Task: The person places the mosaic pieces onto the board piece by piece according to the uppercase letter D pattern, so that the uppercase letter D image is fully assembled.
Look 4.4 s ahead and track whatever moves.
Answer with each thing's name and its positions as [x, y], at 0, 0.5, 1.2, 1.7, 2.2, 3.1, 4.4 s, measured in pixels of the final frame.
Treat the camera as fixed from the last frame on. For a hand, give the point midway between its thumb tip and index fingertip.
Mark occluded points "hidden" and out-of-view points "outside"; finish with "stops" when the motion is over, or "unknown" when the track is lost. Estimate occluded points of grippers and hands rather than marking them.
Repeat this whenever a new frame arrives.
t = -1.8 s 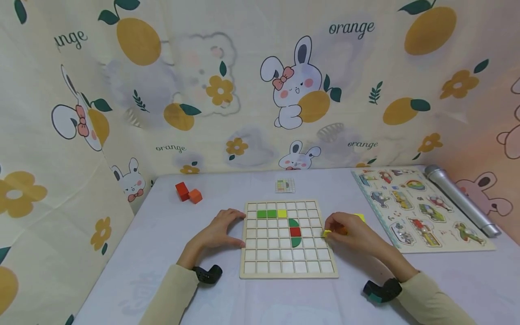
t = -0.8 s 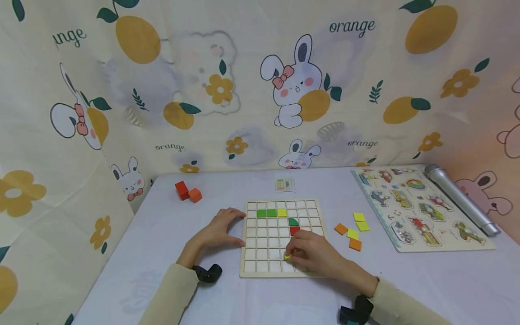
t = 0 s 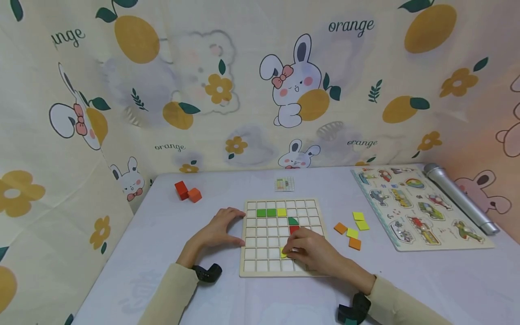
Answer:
orange square tile: [340, 228] [340, 228] [340, 228] [340, 228] [340, 228] [340, 227] [315, 232]
right hand: [290, 256] [292, 247] [345, 211] [356, 219] [360, 223] [353, 231] [319, 234]

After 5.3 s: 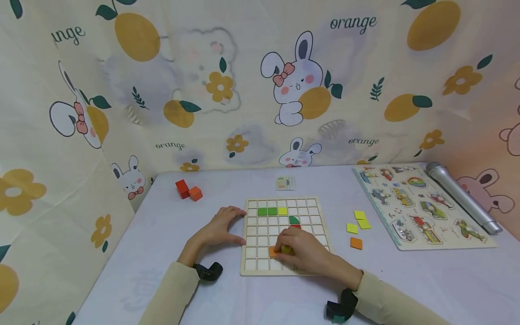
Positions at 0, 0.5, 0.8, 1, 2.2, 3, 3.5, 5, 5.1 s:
orange square tile: [356, 243] [356, 243] [356, 243] [356, 243] [356, 243] [356, 241] [317, 243] [263, 252] [263, 252]
right hand: [280, 255] [278, 255] [277, 255] [276, 255] [351, 238] [358, 243] [319, 245] [269, 256] [268, 257]

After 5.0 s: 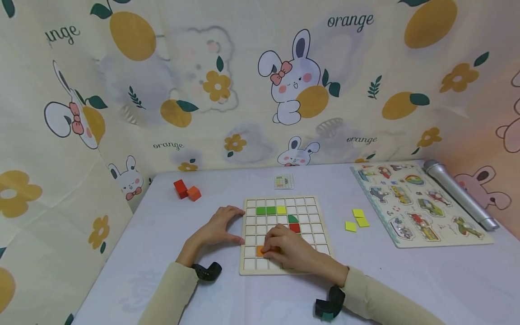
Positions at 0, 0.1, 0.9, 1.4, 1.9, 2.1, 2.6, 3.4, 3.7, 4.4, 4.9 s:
yellow square tile: [358, 213] [358, 213] [358, 213] [358, 213] [357, 212] [357, 212] [339, 207] [269, 233] [265, 238] stops
right hand: [268, 256] [267, 256] [317, 216] [353, 201] [356, 210] [355, 210] [340, 206] [269, 234] [265, 238] [266, 240] [271, 226]

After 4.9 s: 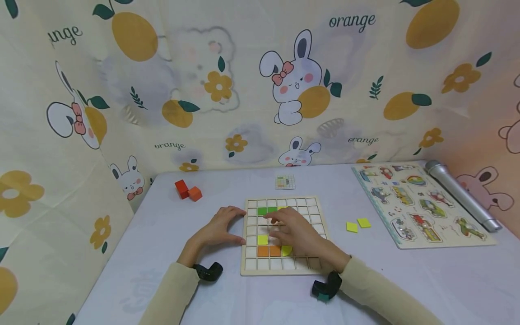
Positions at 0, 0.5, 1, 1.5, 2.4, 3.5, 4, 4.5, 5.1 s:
yellow square tile: [352, 227] [352, 227] [352, 227] [351, 224] [306, 212] [263, 229] stops
right hand: [272, 226] [317, 214] [350, 216] [355, 225] [310, 214] [268, 230] [268, 230] [274, 219] [330, 211]

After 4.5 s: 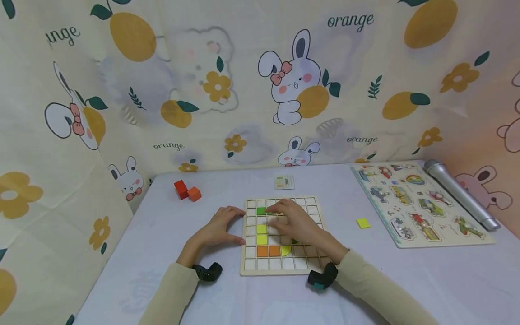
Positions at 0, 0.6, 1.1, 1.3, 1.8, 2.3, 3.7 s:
yellow square tile: [363, 223] [363, 222] [362, 222] [362, 222] [358, 222] [314, 206] [262, 219]
right hand: [273, 219] [330, 211] [359, 215] [364, 222] [363, 222] [318, 207] [268, 220]

